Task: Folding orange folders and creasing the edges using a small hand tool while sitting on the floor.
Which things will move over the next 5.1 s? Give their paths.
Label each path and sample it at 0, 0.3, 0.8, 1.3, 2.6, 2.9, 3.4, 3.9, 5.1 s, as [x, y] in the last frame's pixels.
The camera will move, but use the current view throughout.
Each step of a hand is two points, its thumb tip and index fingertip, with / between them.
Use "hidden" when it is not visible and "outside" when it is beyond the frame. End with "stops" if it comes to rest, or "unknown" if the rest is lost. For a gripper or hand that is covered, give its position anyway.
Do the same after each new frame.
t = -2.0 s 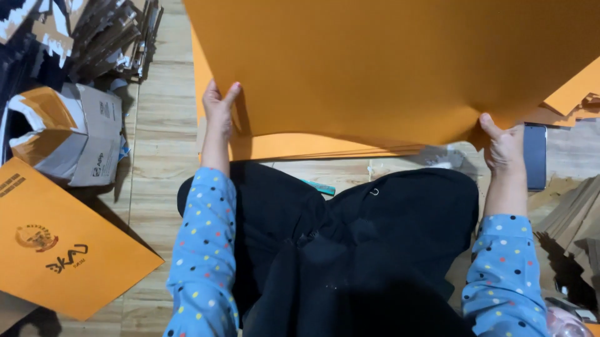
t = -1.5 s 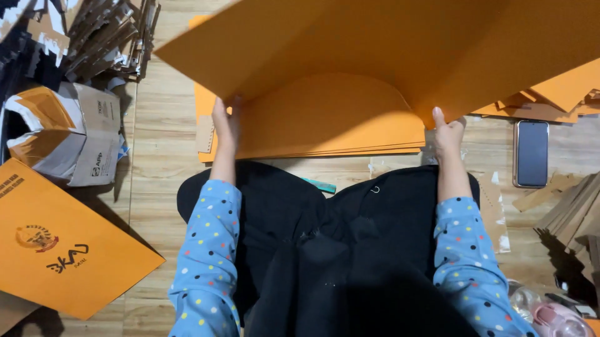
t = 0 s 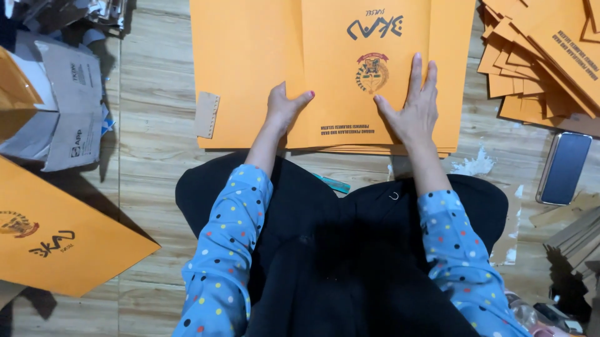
small brown cardboard piece: [206, 115] [206, 115] [206, 115] hidden [295, 123] [296, 122] [296, 122] [296, 123] [298, 129]
left hand: [313, 93]/[307, 85] [295, 91]/[286, 87] [282, 94]/[271, 60] [197, 138]/[211, 93] [297, 150]/[296, 103] [295, 148]/[296, 102] [294, 147]/[289, 125] [297, 148]/[295, 110] [304, 124]/[312, 99]

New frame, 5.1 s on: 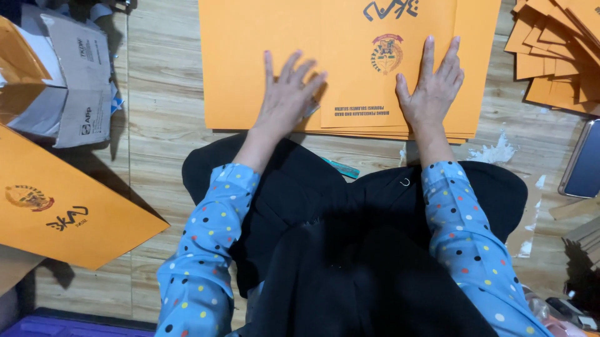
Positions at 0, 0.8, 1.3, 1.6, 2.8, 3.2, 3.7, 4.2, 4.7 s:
small brown cardboard piece: [307, 109] [303, 101] [300, 96] [303, 101] [306, 99] stops
left hand: [314, 103]/[323, 76] [286, 84]/[287, 68] [301, 111]/[288, 94] [302, 126]/[297, 79] [301, 124]/[311, 93] [301, 124]/[312, 94] [300, 124]/[312, 95] [299, 123]/[313, 97] [313, 126]/[313, 99]
right hand: [398, 72]/[431, 38] [401, 72]/[431, 39] [402, 72]/[431, 38] [402, 73]/[430, 38] [399, 62]/[434, 29] [399, 60]/[434, 28] [399, 61]/[434, 30] [401, 55]/[438, 28] [403, 53]/[442, 27]

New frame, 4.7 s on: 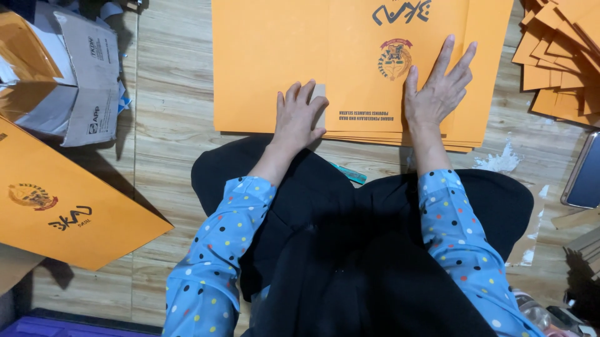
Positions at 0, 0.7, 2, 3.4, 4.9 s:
small brown cardboard piece: [318, 106] [314, 101] [318, 96] [312, 89] [315, 104]
left hand: [321, 132]/[323, 105] [318, 122]/[325, 106] [321, 125]/[319, 105] [312, 125]/[324, 101] [377, 103]/[399, 70]
right hand: [414, 62]/[454, 38] [410, 64]/[448, 39] [409, 63]/[448, 38] [407, 65]/[445, 41] [413, 110]/[446, 84]

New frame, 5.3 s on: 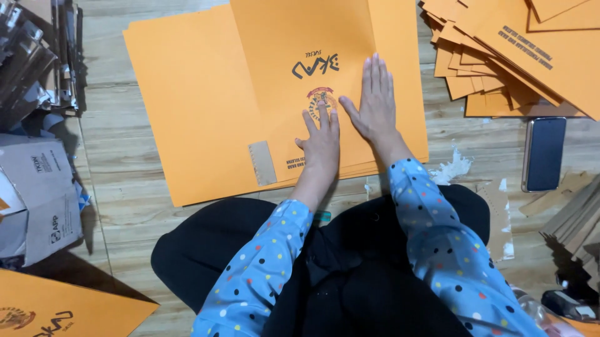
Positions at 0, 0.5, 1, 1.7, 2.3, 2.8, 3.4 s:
orange printed folder: [311, 80] [308, 76] [311, 82] [318, 91] [319, 94] [283, 86] [282, 90]
small teal hand tool: [322, 217] [322, 217] [322, 217] [322, 217] [296, 209] [324, 189] [324, 133]
left hand: [320, 144]/[333, 110] [316, 145]/[332, 110] [316, 145]/[332, 111] [320, 148]/[334, 111] [392, 155]/[404, 143] [338, 161]/[344, 156] [301, 143]/[302, 117]
right hand: [341, 95]/[368, 60] [330, 26]/outside [345, 66]/[366, 30] [360, 182]/[385, 143] [325, 216]/[333, 194] [332, 204]/[331, 190] [334, 140]/[331, 133]

